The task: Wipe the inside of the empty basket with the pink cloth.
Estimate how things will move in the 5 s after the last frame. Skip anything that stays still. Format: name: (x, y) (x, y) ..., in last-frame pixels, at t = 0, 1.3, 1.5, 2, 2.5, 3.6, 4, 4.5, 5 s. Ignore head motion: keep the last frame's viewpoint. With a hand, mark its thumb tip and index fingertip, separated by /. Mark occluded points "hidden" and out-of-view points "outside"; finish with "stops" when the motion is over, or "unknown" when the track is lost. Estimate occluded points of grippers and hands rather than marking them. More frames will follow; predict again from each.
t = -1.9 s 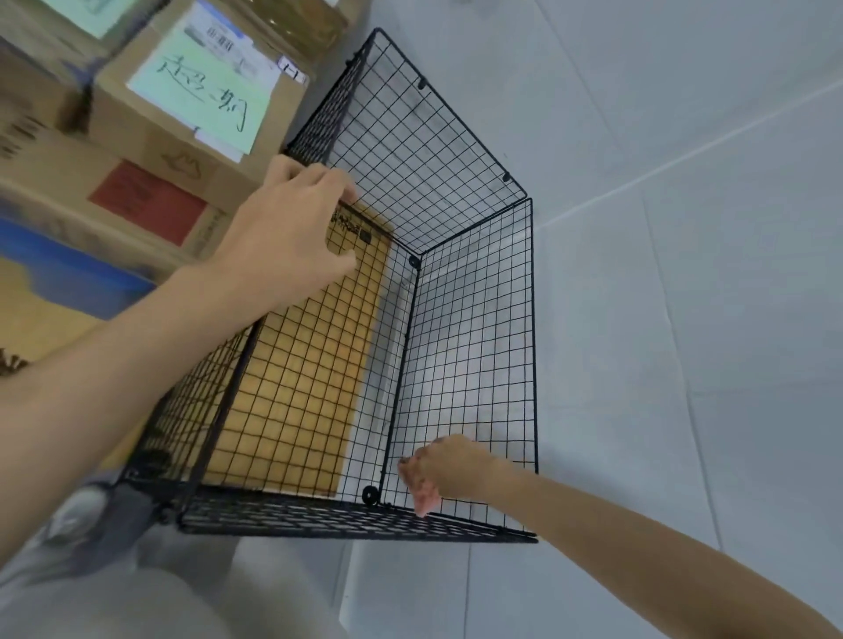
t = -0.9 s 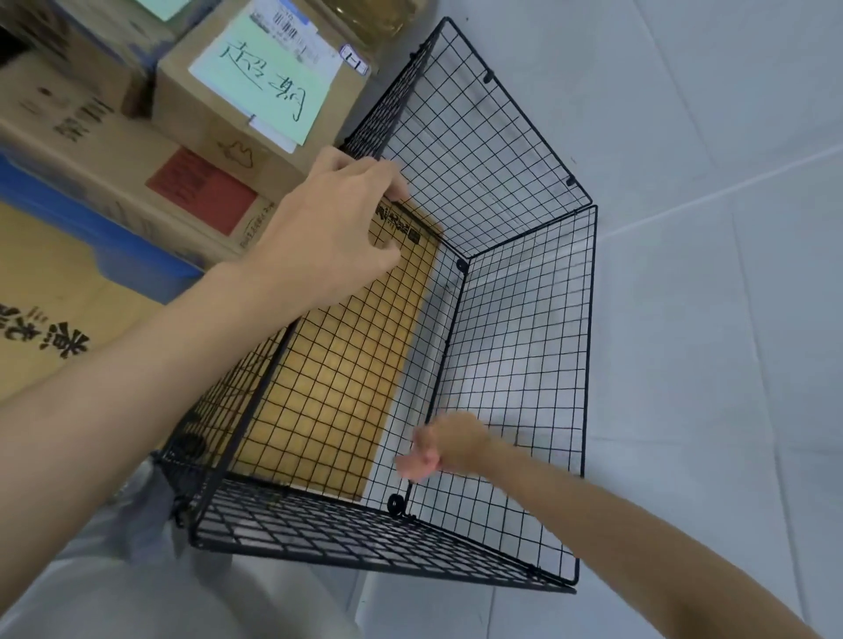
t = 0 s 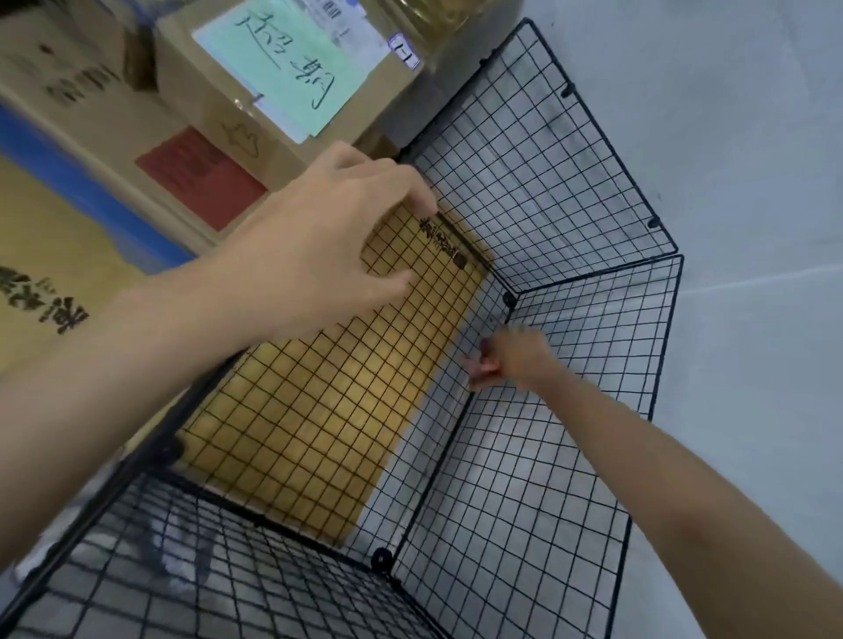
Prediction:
black wire basket: (402, 382) (429, 383) (420, 381) (411, 386) (421, 386) (410, 387) (411, 388) (419, 387) (425, 385)
pink cloth: (483, 366) (624, 274) (576, 324) (550, 376) (467, 479) (487, 554) (469, 637) (563, 456) (630, 348)
left hand: (424, 274)/(444, 207) (411, 272)/(441, 205) (405, 269)/(433, 202) (406, 262)/(430, 204) (410, 259)/(436, 199) (408, 259)/(428, 199) (408, 258)/(428, 205) (411, 260)/(432, 200) (404, 261)/(432, 194)
right hand: (473, 365)/(503, 363) (665, 286)/(663, 274) (607, 338)/(613, 319) (559, 396)/(584, 372) (443, 486)/(491, 469) (544, 587)/(533, 539) (513, 619)/(518, 633) (536, 455)/(562, 450) (646, 344)/(653, 357)

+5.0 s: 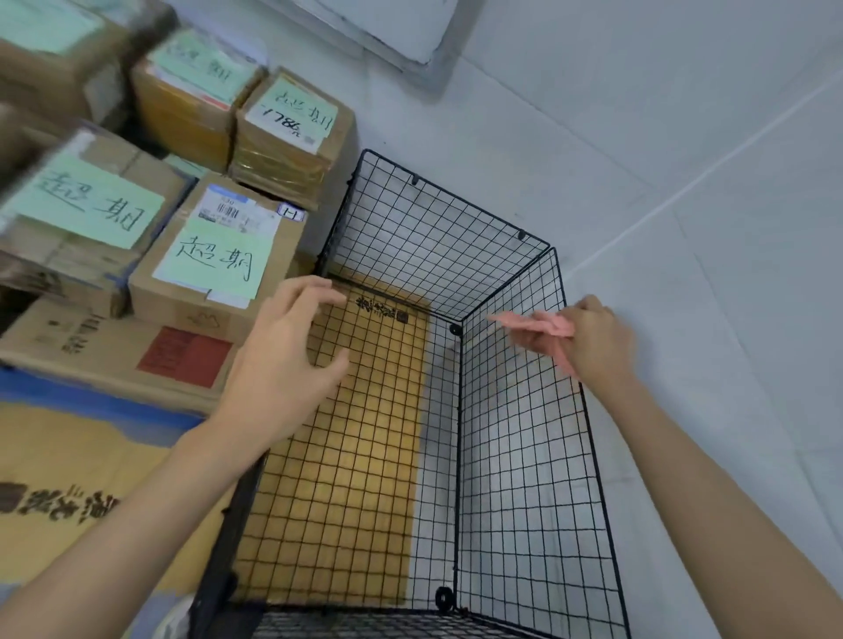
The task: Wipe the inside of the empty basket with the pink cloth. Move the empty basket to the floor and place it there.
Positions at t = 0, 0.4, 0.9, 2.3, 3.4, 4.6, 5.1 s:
black wire basket: (406, 428) (407, 425) (411, 436) (429, 442) (429, 442) (418, 448) (417, 437)
pink cloth: (544, 331) (516, 320) (484, 397) (354, 349) (20, 491) (9, 477) (9, 477)
left hand: (346, 351)/(345, 302) (349, 350)/(341, 298) (344, 350)/(340, 296) (100, 416)/(119, 310) outside (340, 411)/(335, 330) (334, 397)/(310, 316)
right hand: (551, 324)/(563, 330) (514, 331)/(546, 318) (477, 410)/(496, 387) (357, 351)/(372, 313) outside (571, 459)/(595, 418) (556, 442)/(578, 403)

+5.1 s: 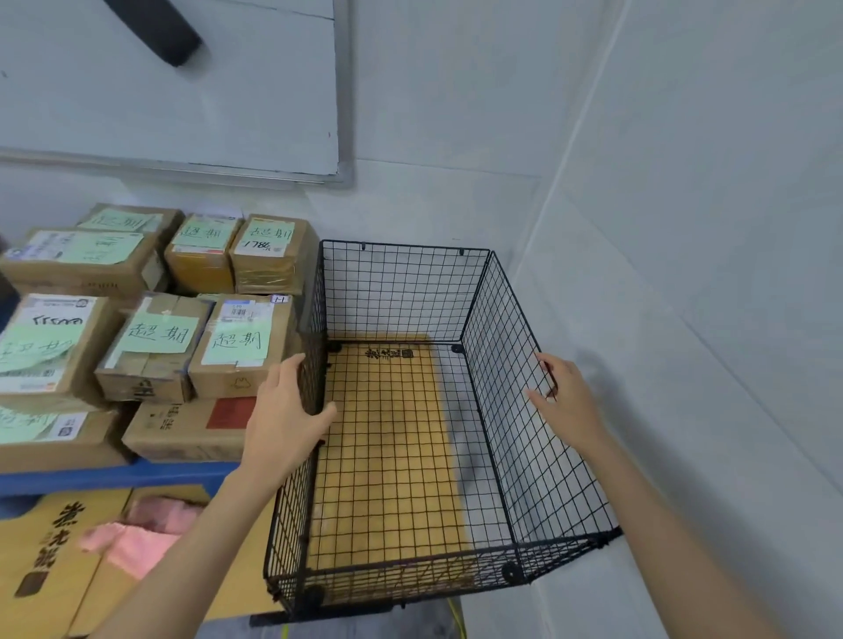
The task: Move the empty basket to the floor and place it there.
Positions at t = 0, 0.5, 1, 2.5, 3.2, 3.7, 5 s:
black wire basket: (424, 428) (417, 429) (421, 427) (441, 401) (353, 400) outside hidden
left hand: (333, 402)/(302, 354) (332, 406)/(309, 356) (335, 411)/(305, 359) (320, 395)/(277, 353) outside unknown
right hand: (526, 389)/(534, 354) (521, 389)/(530, 354) (521, 388)/(538, 347) (600, 340)/(605, 322) (635, 261)/(637, 229) outside/(24, 161) unknown

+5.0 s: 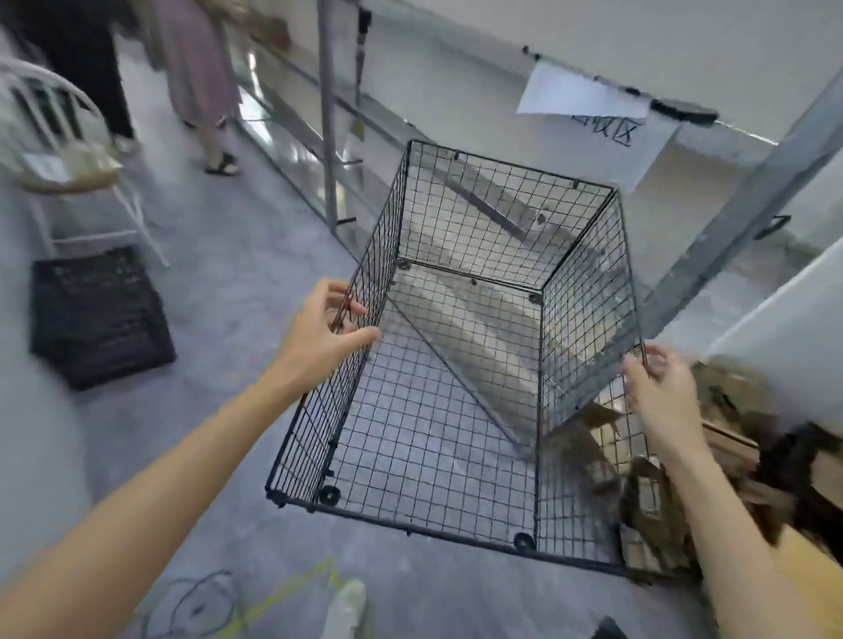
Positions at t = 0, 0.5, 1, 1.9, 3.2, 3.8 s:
black wire basket: (474, 369) (296, 269) (184, 198) (67, 150) (43, 209) (46, 222)
left hand: (377, 331)/(358, 297) (200, 247)/(175, 223) (83, 195)/(51, 179) outside outside outside
right hand: (624, 353)/(636, 340) (408, 227)/(412, 216) (276, 157)/(277, 148) (145, 127)/(138, 120) (114, 200)/(111, 196) (112, 220)/(111, 215)

